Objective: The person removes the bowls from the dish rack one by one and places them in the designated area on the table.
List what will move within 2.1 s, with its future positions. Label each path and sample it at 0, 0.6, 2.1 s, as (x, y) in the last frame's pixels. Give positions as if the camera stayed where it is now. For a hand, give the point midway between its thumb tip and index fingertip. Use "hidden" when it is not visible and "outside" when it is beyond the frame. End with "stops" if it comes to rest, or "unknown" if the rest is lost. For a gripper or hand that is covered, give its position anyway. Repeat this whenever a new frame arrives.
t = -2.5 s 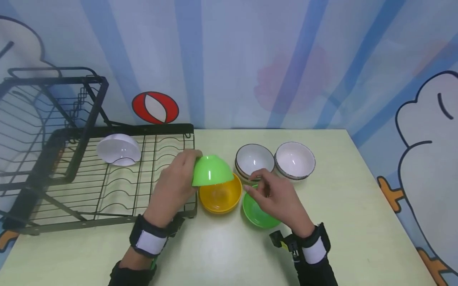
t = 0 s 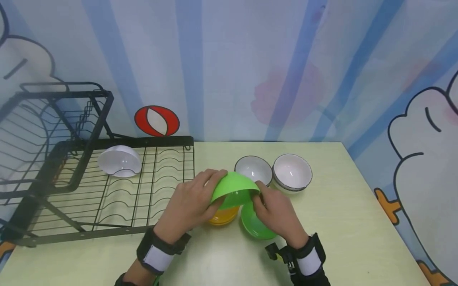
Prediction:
green plastic bowl: (235, 190) (252, 195) (261, 216)
left hand: (225, 181) (222, 177) (195, 164)
right hand: (253, 193) (264, 187) (274, 208)

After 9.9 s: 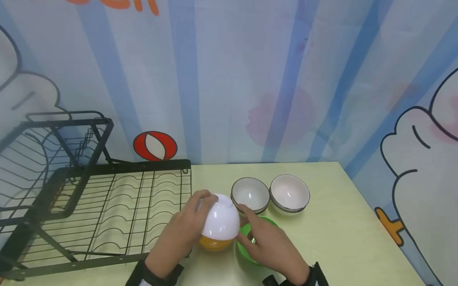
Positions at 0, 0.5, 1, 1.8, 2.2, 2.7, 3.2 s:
plain white plastic bowl: (220, 217) (224, 219) (233, 220) (259, 216) (283, 209) (316, 229) (312, 239)
left hand: (211, 205) (216, 208) (221, 208) (238, 217) (235, 213) (233, 210) (229, 207)
right hand: (235, 213) (236, 213) (245, 212) (268, 206) (293, 206) (322, 224) (321, 240)

